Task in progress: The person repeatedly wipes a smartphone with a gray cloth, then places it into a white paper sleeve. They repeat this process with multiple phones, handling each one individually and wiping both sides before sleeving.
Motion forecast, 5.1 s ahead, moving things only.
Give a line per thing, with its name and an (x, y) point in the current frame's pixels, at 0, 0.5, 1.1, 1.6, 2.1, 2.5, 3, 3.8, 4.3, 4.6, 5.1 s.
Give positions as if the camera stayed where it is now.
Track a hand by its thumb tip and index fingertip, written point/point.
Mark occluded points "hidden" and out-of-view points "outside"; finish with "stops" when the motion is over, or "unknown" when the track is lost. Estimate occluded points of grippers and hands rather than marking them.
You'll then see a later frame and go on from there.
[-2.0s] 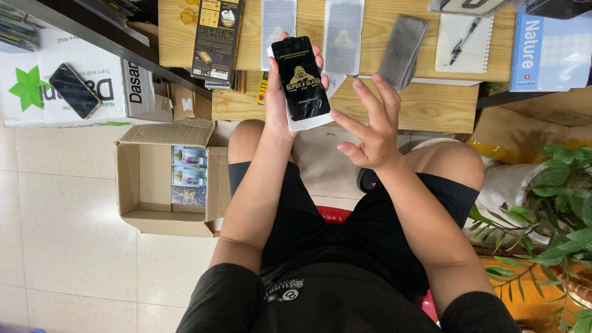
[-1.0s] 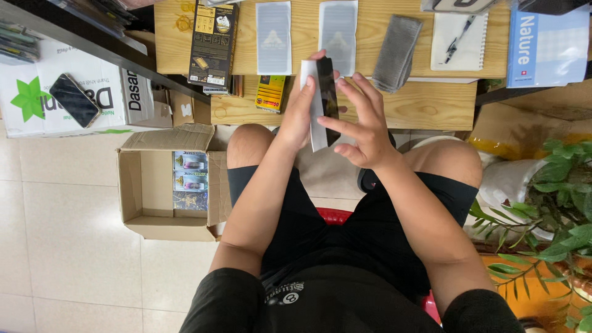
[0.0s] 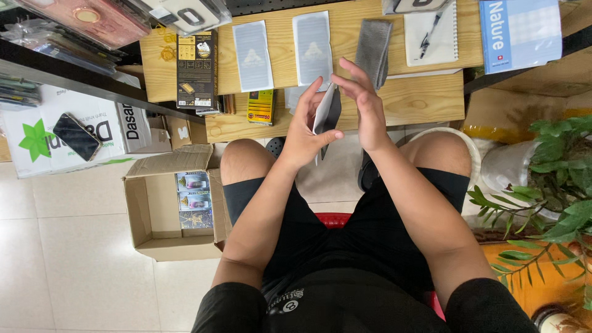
black glass screen protector with gold logo: (332, 113) (330, 110) (365, 108) (360, 105) (348, 106) (356, 109) (327, 132) (303, 127) (305, 124) (312, 124) (303, 119)
white paper sleeve: (322, 111) (318, 110) (299, 114) (304, 117) (308, 117) (321, 128) (319, 177) (284, 157) (290, 134) (296, 152) (287, 132)
gray cloth: (373, 53) (373, 53) (373, 53) (373, 53) (373, 53) (373, 53) (373, 53) (357, 95) (336, 97) (370, 94) (336, 103)
left hand: (340, 135)/(319, 79) (347, 131)/(312, 79) (297, 99)/(296, 75) (292, 102)/(304, 78) (293, 98)/(310, 77) (304, 98)/(334, 97) (302, 101)/(352, 112) (276, 107)/(309, 83) (290, 100)/(315, 77) (286, 98)/(334, 91) (278, 102)/(301, 75)
right hand: (362, 94)/(333, 78) (332, 120)/(326, 79) (402, 77)/(351, 68) (395, 77)/(349, 67) (373, 76)/(345, 60) (385, 73)/(356, 62) (361, 79)/(327, 79) (370, 97)/(375, 88) (335, 107)/(340, 87) (361, 93)/(375, 77) (344, 97)/(350, 66)

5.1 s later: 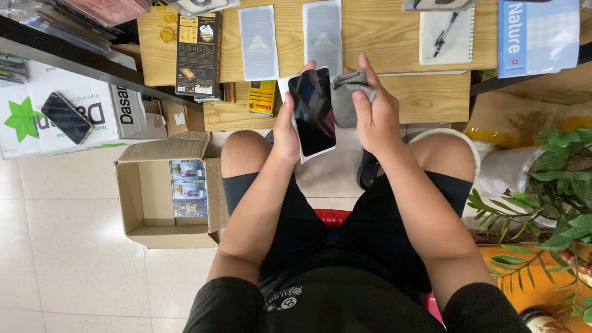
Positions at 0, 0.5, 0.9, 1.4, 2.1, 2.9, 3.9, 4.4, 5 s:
black glass screen protector with gold logo: (313, 112) (318, 111) (313, 113) (332, 125) (319, 141) (303, 115) (313, 151) (291, 103) (320, 123)
white paper sleeve: (295, 125) (296, 88) (295, 90) (315, 107) (305, 136) (283, 127) (298, 139) (270, 115) (301, 126)
gray cloth: (350, 97) (367, 101) (337, 114) (358, 102) (326, 109) (362, 101) (328, 104) (307, 147) (341, 105)
left hand: (288, 92)/(313, 64) (298, 89)/(323, 67) (299, 79)/(319, 71) (320, 95)/(338, 86) (304, 99)/(330, 88) (279, 88)/(310, 68) (299, 97)/(320, 92) (265, 87)/(283, 62) (306, 101)/(325, 79)
right hand: (357, 91)/(365, 58) (376, 70)/(379, 79) (333, 95)/(349, 97) (355, 77)/(368, 84) (323, 104)/(325, 103) (371, 96)/(379, 84) (315, 122)/(303, 113) (298, 166)/(286, 162) (352, 116)/(349, 100)

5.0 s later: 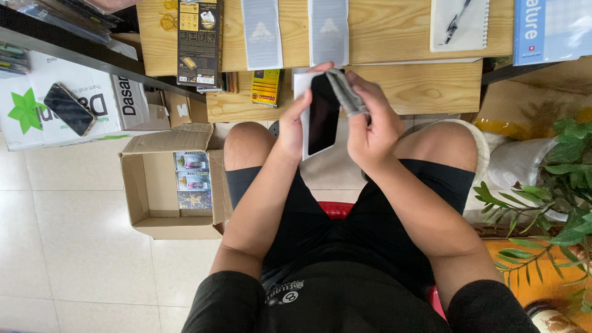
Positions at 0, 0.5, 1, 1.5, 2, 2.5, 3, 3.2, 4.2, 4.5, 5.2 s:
black glass screen protector with gold logo: (324, 113) (312, 137) (276, 82) (304, 92) (311, 103) (331, 89) (379, 85) (371, 84) (318, 106) (316, 117) (322, 106)
white paper sleeve: (304, 116) (299, 126) (256, 97) (282, 106) (288, 112) (321, 88) (319, 103) (324, 105) (297, 134) (292, 140) (302, 138)
gray cloth: (346, 93) (330, 91) (294, 136) (356, 87) (384, 37) (392, 21) (392, 21) (392, 21) (390, 40) (377, 59) (373, 86)
left hand: (309, 90)/(329, 66) (300, 86)/(322, 62) (246, 61)/(261, 31) (279, 69)/(300, 41) (287, 78)/(316, 52) (344, 91)/(327, 54) (300, 67)/(345, 63) (305, 69)/(344, 68) (290, 80)/(321, 51) (287, 86)/(326, 67) (297, 74)/(331, 54)
right hand: (358, 104)/(355, 88) (318, 109)/(308, 100) (298, 154)/(286, 152) (375, 69)/(375, 65) (390, 32)/outside (341, 73)/(340, 46) (416, 36)/(381, 23) (407, 37)/(375, 30) (388, 51)/(415, 41) (379, 63)/(390, 59) (391, 72)/(397, 70)

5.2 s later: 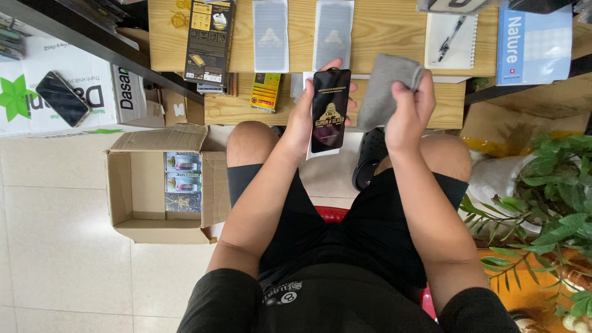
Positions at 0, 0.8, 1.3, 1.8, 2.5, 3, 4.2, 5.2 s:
black glass screen protector with gold logo: (330, 109) (314, 95) (327, 112) (319, 96) (338, 127) (312, 97) (304, 84) (333, 131)
white paper sleeve: (309, 139) (293, 104) (317, 116) (303, 112) (324, 124) (291, 104) (285, 95) (322, 126)
gray cloth: (386, 90) (327, 131) (356, 98) (340, 120) (350, 86) (314, 147) (329, 110) (353, 96)
left hand: (310, 77)/(341, 62) (289, 77)/(313, 52) (318, 85)/(340, 66) (293, 74)/(320, 57) (333, 91)/(344, 87) (288, 74)/(308, 53) (279, 67)/(297, 51) (328, 90)/(345, 72)
right hand: (395, 82)/(400, 81) (321, 150)/(305, 144) (360, 85)/(366, 84) (341, 115)/(350, 113) (356, 85)/(356, 79) (315, 136)/(308, 139) (310, 138)/(301, 130) (347, 88)/(351, 84)

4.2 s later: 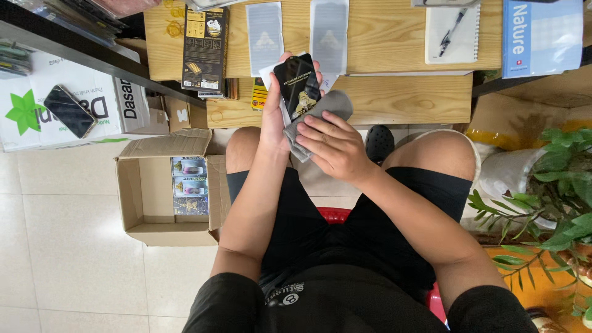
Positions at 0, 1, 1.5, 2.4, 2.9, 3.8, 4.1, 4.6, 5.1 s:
black glass screen protector with gold logo: (299, 90) (330, 136) (333, 125) (334, 124) (321, 103) (306, 108) (311, 112) (311, 111) (328, 114)
white paper sleeve: (280, 102) (319, 131) (314, 109) (319, 117) (300, 112) (285, 126) (288, 128) (289, 125) (311, 91)
gray cloth: (319, 120) (349, 106) (361, 93) (346, 100) (316, 143) (377, 91) (376, 66) (379, 46) (397, 31)
left hand: (272, 74)/(290, 57) (323, 95)/(340, 75) (317, 95)/(334, 83) (322, 96)/(341, 82) (298, 85)/(318, 68) (276, 75)/(311, 61) (282, 79)/(322, 66) (282, 80)/(320, 73) (327, 92)/(346, 79)
right hand: (306, 145)/(297, 137) (342, 93)/(346, 89) (358, 86)/(365, 86) (352, 82)/(358, 81) (318, 133)/(316, 131) (387, 71)/(389, 66) (384, 44)/(388, 39) (386, 36)/(400, 13) (376, 62)/(369, 56)

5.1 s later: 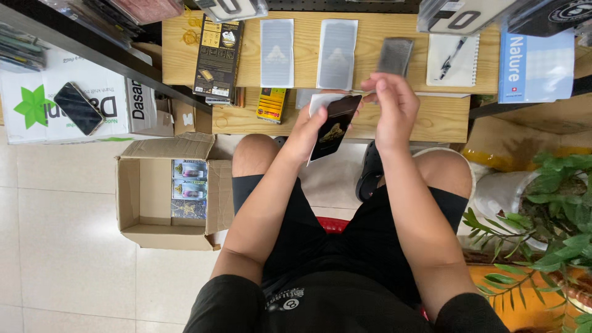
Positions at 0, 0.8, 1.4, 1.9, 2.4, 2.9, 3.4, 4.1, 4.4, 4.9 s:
black glass screen protector with gold logo: (334, 127) (354, 95) (361, 96) (354, 97) (361, 117) (390, 96) (405, 95) (388, 89) (367, 97) (344, 136)
white paper sleeve: (319, 104) (319, 107) (332, 115) (342, 112) (336, 161) (345, 131) (344, 126) (359, 153) (352, 147) (343, 139)
left hand: (335, 106)/(352, 95) (310, 88)/(316, 71) (333, 90)/(341, 92) (356, 119)/(350, 84) (334, 117)/(369, 121) (343, 110)/(348, 121) (351, 118)/(349, 122) (366, 140)/(370, 135) (360, 132)/(359, 128) (347, 119)/(346, 118)
right hand: (381, 81)/(374, 75) (333, 115)/(373, 72) (348, 103)/(367, 79) (348, 107)/(361, 73) (397, 101)/(361, 74) (414, 71)/(393, 64) (442, 71)/(406, 54) (418, 71)/(400, 48) (395, 84)/(376, 60) (372, 96)/(341, 94)

